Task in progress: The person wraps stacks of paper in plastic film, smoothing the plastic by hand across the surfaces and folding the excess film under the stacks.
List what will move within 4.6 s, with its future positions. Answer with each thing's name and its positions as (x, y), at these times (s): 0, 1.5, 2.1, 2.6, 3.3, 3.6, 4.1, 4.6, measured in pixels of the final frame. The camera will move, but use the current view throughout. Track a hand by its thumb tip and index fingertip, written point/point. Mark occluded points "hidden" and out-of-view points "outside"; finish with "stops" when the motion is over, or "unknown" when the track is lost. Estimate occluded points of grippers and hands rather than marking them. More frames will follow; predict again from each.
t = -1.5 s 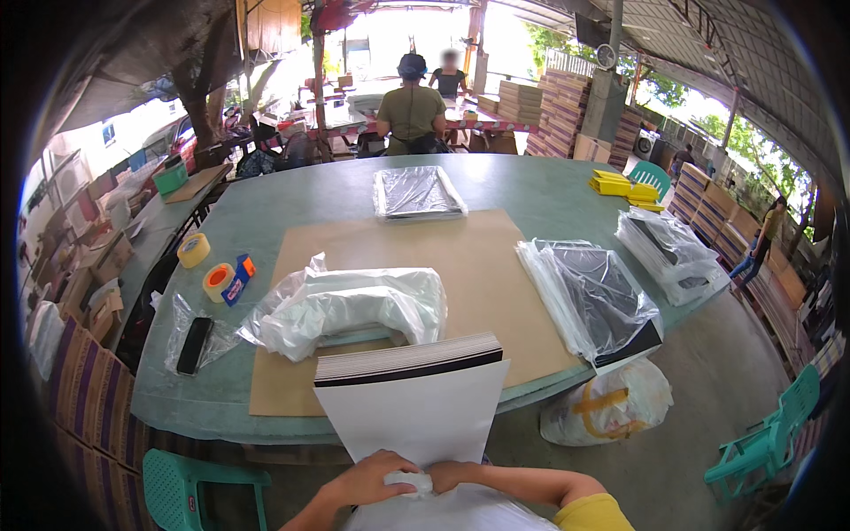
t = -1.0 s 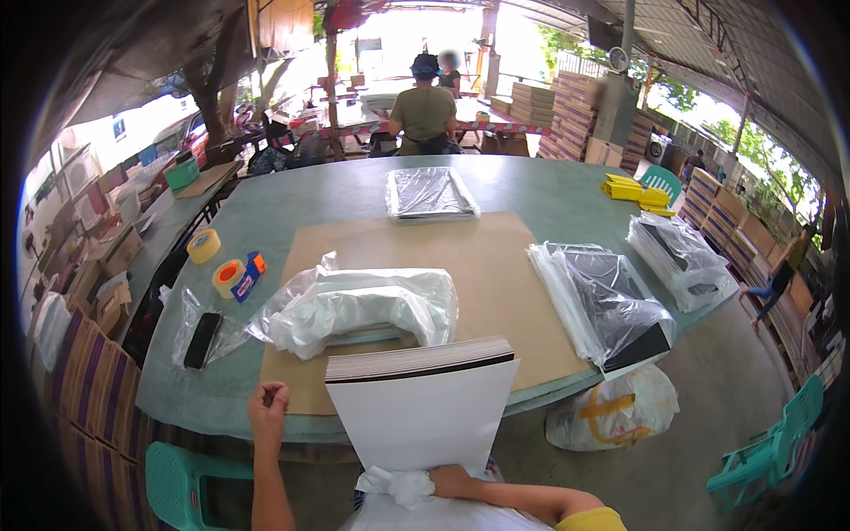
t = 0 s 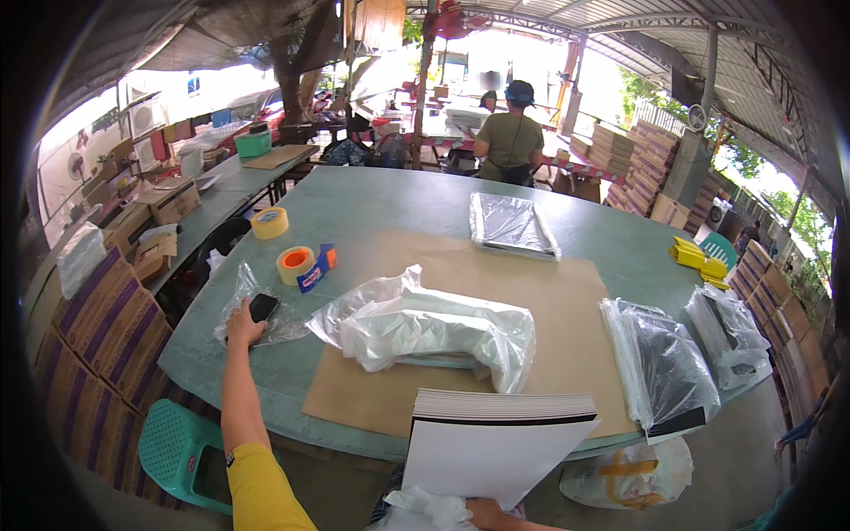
black smartphone: (260, 309) (246, 339) stops
stack of black and white paper boards: (494, 449) (508, 438) (511, 438) (508, 437) (504, 435) (503, 432) (506, 432) (490, 436)
left hand: (262, 327)/(241, 299) (241, 369)/(230, 325) (233, 338)/(235, 337) (234, 343)/(233, 328) (211, 318)/(210, 321) (215, 334)/(217, 336) (233, 337)/(237, 327) (184, 314)/(185, 315)

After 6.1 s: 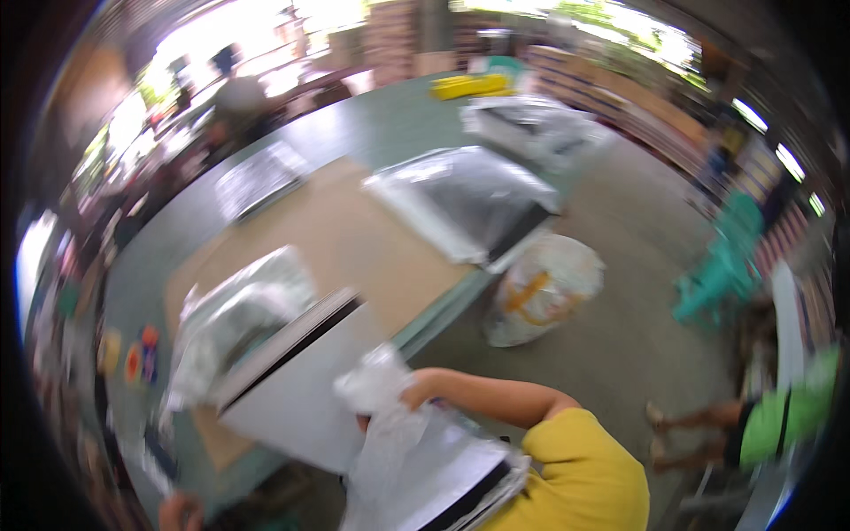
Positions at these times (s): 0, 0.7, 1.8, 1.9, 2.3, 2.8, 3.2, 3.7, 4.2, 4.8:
clear plastic film: (377, 388) (426, 430) (387, 420) (399, 425) (404, 437) (369, 418) (361, 443) (335, 443) (325, 441) (383, 442)
stack of black and white paper boards: (305, 385) (355, 361) (329, 367) (330, 368) (337, 369) (323, 366) (323, 366) (323, 366) (323, 366) (353, 363)
left hand: (195, 516)/(191, 501) (243, 463)/(241, 458) (353, 441)/(343, 414) (365, 433)/(348, 405) (330, 439)/(320, 431) (352, 431)/(345, 407) (324, 440)/(313, 427) (299, 450)/(289, 434) (305, 453)/(289, 439) (162, 413)/(147, 412)
right hand: (400, 420)/(388, 413) (449, 439)/(437, 434) (397, 418)/(378, 398) (396, 427)/(376, 408) (418, 421)/(402, 418) (409, 426)/(399, 416) (387, 409)/(378, 385) (384, 391)/(383, 391) (378, 396)/(358, 383) (408, 440)/(400, 431)

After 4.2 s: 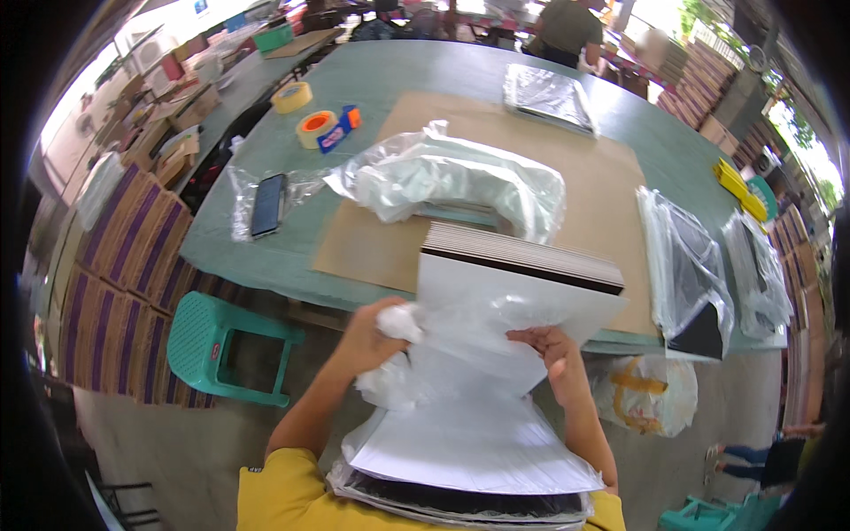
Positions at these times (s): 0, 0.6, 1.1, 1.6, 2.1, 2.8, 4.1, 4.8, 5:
clear plastic film: (452, 352) (473, 385) (476, 385) (505, 358) (502, 356) (511, 364) (501, 377) (482, 382) (483, 392)
stack of black and white paper boards: (515, 292) (518, 305) (513, 315) (506, 294) (515, 294) stops
left hand: (415, 342)/(414, 318) (287, 184)/(270, 172) (292, 194)/(275, 169) unknown
right hand: (552, 365)/(528, 333) (497, 404)/(493, 389) (494, 404)/(492, 388) (510, 374)/(509, 348) (552, 369)/(550, 356) (643, 427)/(585, 411) (531, 327)/(518, 357) (574, 337)/(551, 367) (512, 345)/(499, 366)

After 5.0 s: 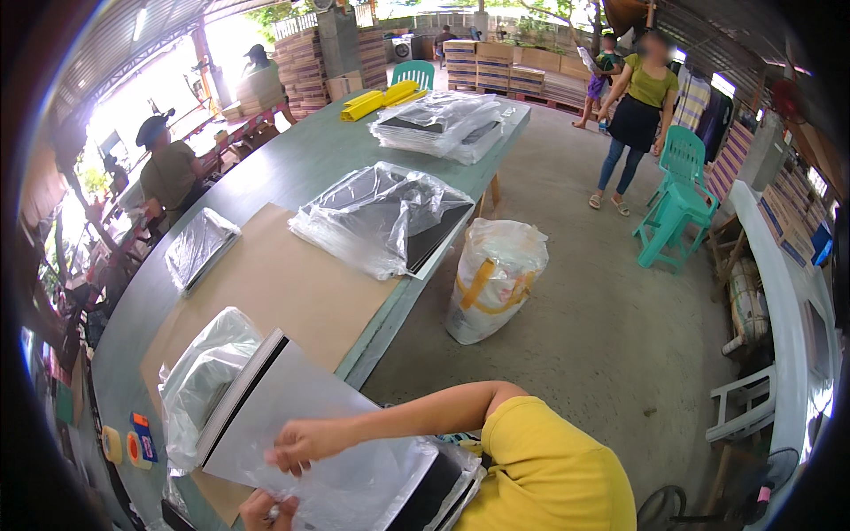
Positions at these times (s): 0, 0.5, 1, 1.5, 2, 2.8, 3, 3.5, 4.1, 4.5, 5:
clear plastic film: (325, 485) (306, 474) (313, 474) (334, 491) (329, 493) (311, 487) (316, 456) (325, 466) (308, 488) (303, 448) (263, 472)
left hand: (276, 502)/(273, 499) (205, 511)/(194, 504) (302, 481)/(300, 479) (361, 493)/(348, 480) (363, 495)/(346, 476) (329, 493)/(325, 486) (327, 496)/(326, 490) outside/(313, 526) (289, 515)/(287, 509) (303, 516)/(293, 509) (229, 513)/(218, 510)
right hand: (267, 462)/(297, 469) (285, 424)/(303, 436) (270, 442)/(258, 420) (308, 482)/(322, 498) (308, 485)/(322, 497) (325, 491)/(316, 481) (318, 441)/(318, 449) (346, 384)/(348, 403) (404, 457)/(408, 453) (390, 391)/(386, 386) (349, 382)/(313, 379)

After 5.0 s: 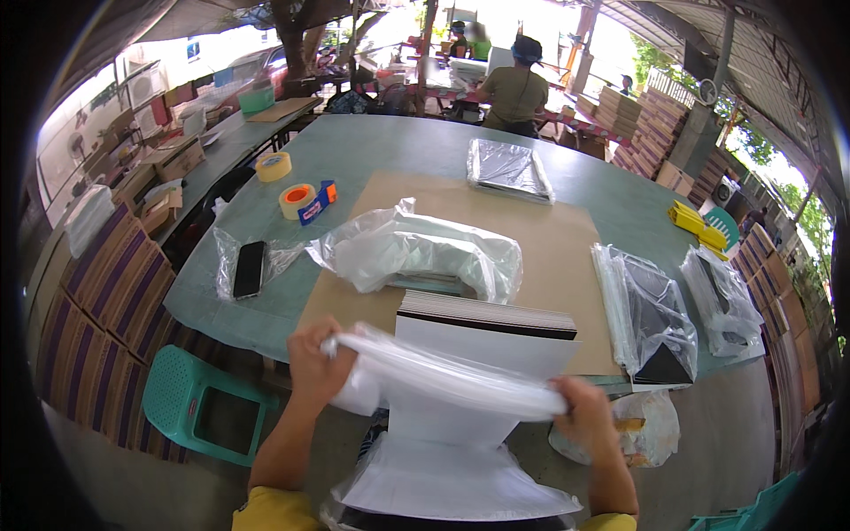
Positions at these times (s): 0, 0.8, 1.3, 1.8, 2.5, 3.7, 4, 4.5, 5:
clear plastic film: (438, 378) (453, 413) (443, 471) (436, 473) (440, 468) (458, 378) (466, 388) (456, 388) (479, 390)
left hand: (347, 352)/(343, 340) (354, 397)/(375, 384) (382, 437)/(377, 430) (387, 434)/(380, 425) (425, 447)/(426, 443) (404, 372)/(407, 362) (410, 382)/(422, 370) (403, 381)/(412, 367) (461, 420)/(460, 381)
right hand: (571, 406)/(563, 379) (566, 426)/(554, 414) (503, 439)/(502, 437) (508, 438)/(512, 432) (465, 457)/(456, 455) (562, 397)/(503, 388) (501, 413)/(492, 399) (492, 408)/(493, 393) (489, 413)/(489, 408)

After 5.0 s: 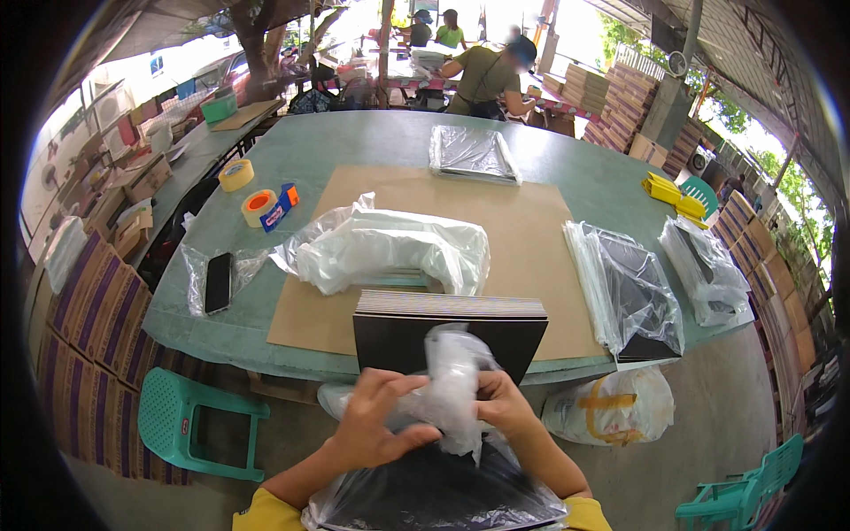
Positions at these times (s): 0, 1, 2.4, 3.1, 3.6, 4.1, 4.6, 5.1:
clear plastic film: (445, 388) (412, 388) (431, 436) (431, 426) (426, 419) (400, 375) (433, 414) (457, 454)
left hand: (429, 420)/(422, 381) (245, 364)/(243, 367) (452, 449)/(446, 437) (333, 362)/(325, 364) (458, 412)/(445, 405) (324, 336)/(313, 328) (451, 413)/(447, 411) (415, 441)/(415, 444)
right hand: (458, 411)/(459, 405) (604, 363)/(593, 352) (457, 434)/(456, 433) (541, 392)/(524, 410) (477, 393)/(474, 392) (495, 387)/(486, 397) (495, 395)/(488, 393) (554, 443)/(530, 480)

